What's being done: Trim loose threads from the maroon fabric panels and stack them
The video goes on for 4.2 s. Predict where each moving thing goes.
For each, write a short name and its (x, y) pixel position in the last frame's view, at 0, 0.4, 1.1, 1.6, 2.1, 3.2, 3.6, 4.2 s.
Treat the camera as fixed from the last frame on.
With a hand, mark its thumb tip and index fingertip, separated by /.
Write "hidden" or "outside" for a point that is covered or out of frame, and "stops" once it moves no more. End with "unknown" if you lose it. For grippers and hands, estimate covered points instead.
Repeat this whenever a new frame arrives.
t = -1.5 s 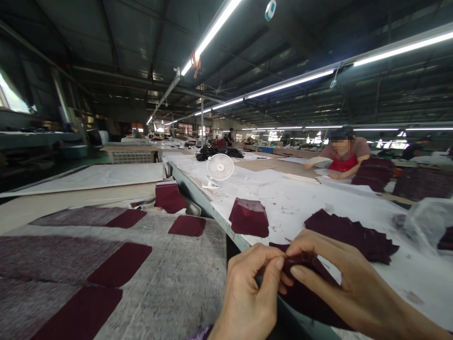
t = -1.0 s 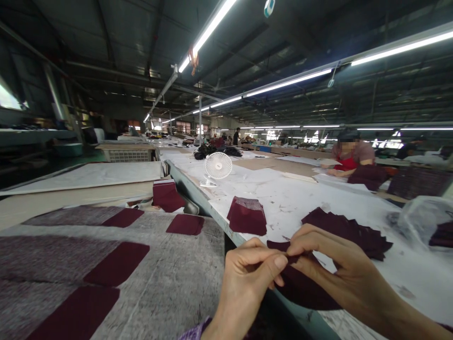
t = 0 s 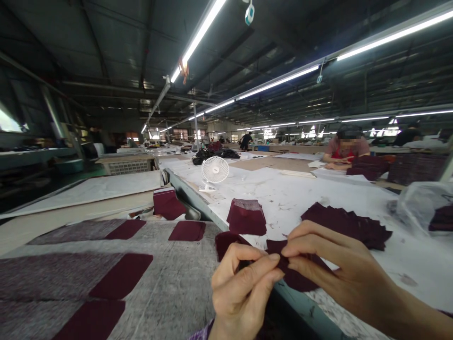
maroon fabric panel: (244, 253) (249, 251) (257, 267) (260, 268) (264, 275) (292, 291) (272, 284) (287, 273)
left hand: (276, 270)/(281, 254) (275, 271)/(281, 257) (278, 272)/(283, 257) (278, 274)/(286, 268) (279, 277)/(289, 273) (282, 273)/(286, 281) (279, 277)/(285, 286) (283, 277)/(289, 269)
right hand: (292, 251)/(287, 259) (296, 250)/(287, 260) (297, 260)/(288, 267) (296, 264)/(294, 277) (298, 271)/(286, 267) (299, 269)/(289, 275) (292, 246)/(295, 264) (291, 248)/(301, 269)

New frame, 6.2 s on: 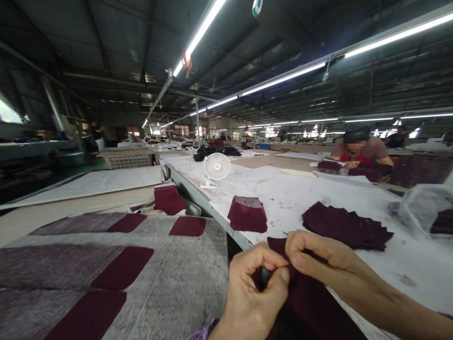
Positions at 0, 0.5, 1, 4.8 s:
maroon fabric panel: (308, 304) (293, 300) (293, 277) (255, 254)
left hand: (289, 266)/(289, 278) (264, 263)/(271, 274) (258, 237)/(259, 234) (223, 222)/(225, 237)
right hand: (286, 251)/(300, 271) (277, 248)/(268, 248) (287, 232)/(293, 243) (277, 246)/(297, 257)

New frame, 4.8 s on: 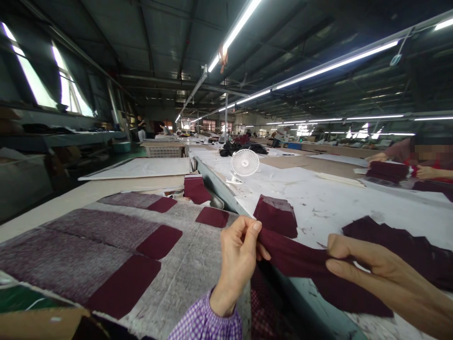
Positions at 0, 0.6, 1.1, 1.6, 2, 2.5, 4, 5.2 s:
maroon fabric panel: (294, 260) (294, 264) (307, 251) (355, 308) (347, 301) (361, 280) (346, 228) (374, 250)
maroon fabric panel: (354, 291) (354, 291) (354, 291) (354, 291) (354, 291) hidden (391, 250) hidden
left hand: (260, 219)/(260, 235) (245, 210)/(262, 219) (272, 224)/(265, 230) (288, 230)/(295, 246) (279, 222)/(294, 234) (312, 259)/(308, 255) (320, 219)/(318, 218) (276, 237)/(283, 233)

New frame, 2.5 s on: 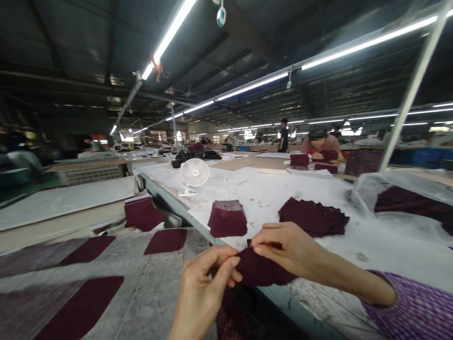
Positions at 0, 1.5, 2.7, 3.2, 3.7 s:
maroon fabric panel: (260, 268) (264, 218) (294, 225) (300, 221) (300, 221)
left hand: (242, 257)/(242, 254) (256, 213)/(255, 212) (227, 241)/(232, 235) (220, 232)/(227, 232) (207, 221)/(207, 226)
right hand: (257, 246)/(254, 253) (317, 211)/(313, 209) (291, 214)/(289, 208) (267, 214)/(263, 211) (215, 243)/(217, 226)

